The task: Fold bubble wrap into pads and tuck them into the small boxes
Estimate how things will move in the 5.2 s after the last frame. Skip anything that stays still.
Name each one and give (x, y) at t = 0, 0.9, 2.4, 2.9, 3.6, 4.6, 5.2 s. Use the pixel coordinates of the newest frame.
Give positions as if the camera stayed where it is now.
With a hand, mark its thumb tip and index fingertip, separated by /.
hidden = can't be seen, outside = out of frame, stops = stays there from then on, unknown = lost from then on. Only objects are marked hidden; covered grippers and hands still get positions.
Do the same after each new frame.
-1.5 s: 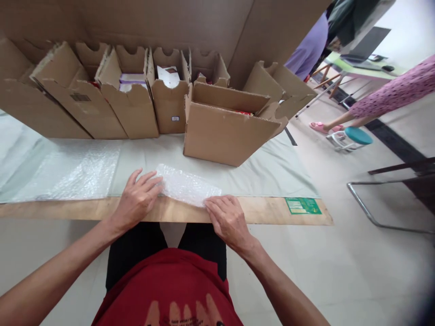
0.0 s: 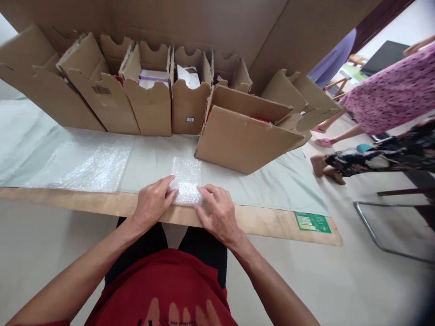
small bubble wrap piece: (186, 184) (180, 185) (308, 124) (264, 144) hidden hidden hidden
cardboard box with red snack packet: (243, 133) (243, 133) (251, 134) (252, 132) (261, 133) (183, 147) (220, 163)
left hand: (172, 188)/(174, 177) (168, 188)/(169, 177) (236, 146)/(245, 151) (237, 142)/(245, 147) (232, 139)/(247, 128) (165, 169)/(152, 151) (185, 171)/(172, 150)
right hand: (196, 201)/(194, 187) (184, 200)/(179, 191) (334, 114)/(326, 117) (280, 142)/(268, 148) unknown

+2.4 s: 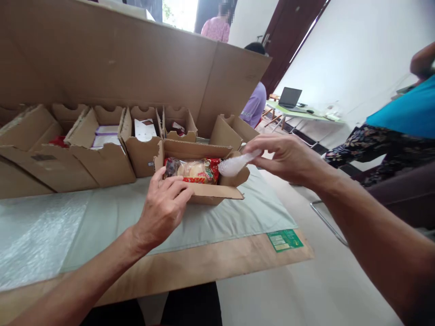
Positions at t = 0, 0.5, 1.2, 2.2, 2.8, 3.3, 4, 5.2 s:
small bubble wrap piece: (236, 164) (217, 178) hidden hidden hidden hidden hidden hidden
cardboard box with red snack packet: (199, 175) (198, 174) (203, 176) (130, 204) (177, 207) (213, 219) (219, 164) (219, 164)
left hand: (184, 192)/(194, 193) (185, 187)/(195, 189) (180, 185)/(191, 174) (112, 233)/(99, 213) (141, 225)/(128, 202) (171, 224)/(161, 198) (184, 230)/(187, 210) (184, 226)/(189, 214)
right hand: (248, 156)/(244, 158) (228, 174)/(220, 180) unknown

